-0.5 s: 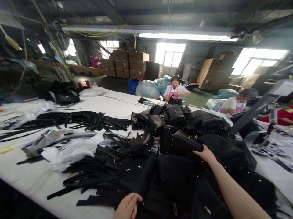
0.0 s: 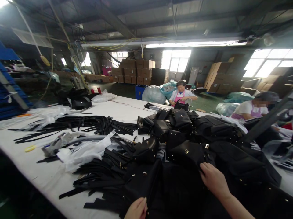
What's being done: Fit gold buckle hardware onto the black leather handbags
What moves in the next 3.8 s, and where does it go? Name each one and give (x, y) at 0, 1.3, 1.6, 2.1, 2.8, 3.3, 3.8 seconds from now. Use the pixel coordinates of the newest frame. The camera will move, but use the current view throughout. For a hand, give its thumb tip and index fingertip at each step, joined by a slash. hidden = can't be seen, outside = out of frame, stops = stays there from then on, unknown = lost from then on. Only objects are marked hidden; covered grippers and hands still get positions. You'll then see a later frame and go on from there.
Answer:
black leather handbag: (188, 154) (181, 210) (177, 212) (173, 213) (191, 152) stops
black leather handbag: (201, 202) (201, 202) (201, 202) (201, 202) (201, 202) outside (211, 209)
left hand: (146, 197)/(145, 211) (146, 218)/outside (146, 217)/outside (149, 216)/outside (148, 211)/outside (150, 212)/(149, 217) (163, 211)/(163, 218)
right hand: (202, 170)/(201, 171) (186, 175)/(192, 175) (184, 173)/(186, 174) (190, 209)/(175, 196) (208, 199)/(200, 184) outside/(209, 212) outside

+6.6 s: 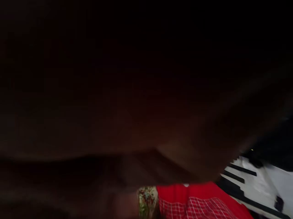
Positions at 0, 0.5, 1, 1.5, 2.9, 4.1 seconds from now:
black leather handbag: hidden (212, 141) (212, 141) (204, 137) (190, 146) (173, 146)

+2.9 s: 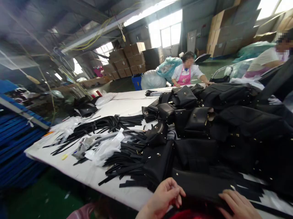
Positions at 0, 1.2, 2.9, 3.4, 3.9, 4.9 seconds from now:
black leather handbag: (201, 187) (183, 190) hidden hidden (201, 124) (201, 124)
black leather handbag: (158, 162) (158, 162) (158, 162) (158, 162) (158, 162) (150, 178)
left hand: (179, 188)/(175, 190) (213, 198)/(212, 189) unknown
right hand: (222, 203)/(220, 196) (211, 202)/(209, 187) unknown

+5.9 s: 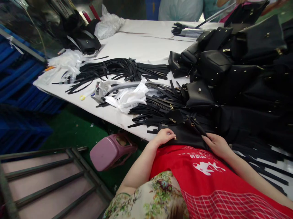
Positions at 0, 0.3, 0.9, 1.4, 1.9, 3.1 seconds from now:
black leather handbag: (187, 134) (186, 134) (186, 134) (183, 133) (174, 136) (288, 181)
left hand: (176, 136)/(174, 137) (176, 136)/(174, 137) (176, 137)/(172, 141) (161, 134)/(158, 135) (153, 130)/(153, 130) (228, 177)/(221, 174)
right hand: (202, 137)/(204, 143) (202, 137)/(204, 143) (201, 137)/(205, 144) (200, 135)/(203, 134) (187, 143)/(184, 138) (204, 142)/(208, 148)

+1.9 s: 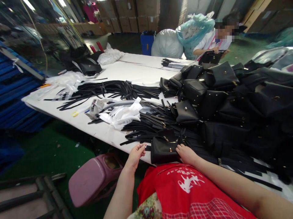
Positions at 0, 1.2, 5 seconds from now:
black leather handbag: (166, 149) (201, 156) (229, 168)
left hand: (147, 146)/(146, 146) (209, 182)/(205, 181) (178, 143)/(174, 145)
right hand: (180, 158)/(177, 153) (191, 153)/(195, 160) (223, 158)/(215, 155)

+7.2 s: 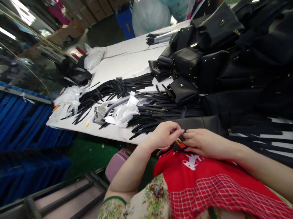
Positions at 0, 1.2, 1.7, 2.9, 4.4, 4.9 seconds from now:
black leather handbag: (197, 128) (184, 132) (185, 130) (189, 128) (184, 129) (182, 123)
left hand: (181, 131)/(181, 135) (194, 149)/(193, 153) (191, 141)/(189, 142) (194, 145)/(193, 146) (197, 140)/(190, 151) (157, 131)/(159, 132)
right hand: (186, 149)/(187, 152) (192, 139)/(188, 136) (196, 145)/(193, 148) (195, 144)/(192, 143) (188, 133)/(190, 136) (187, 123)/(185, 115)

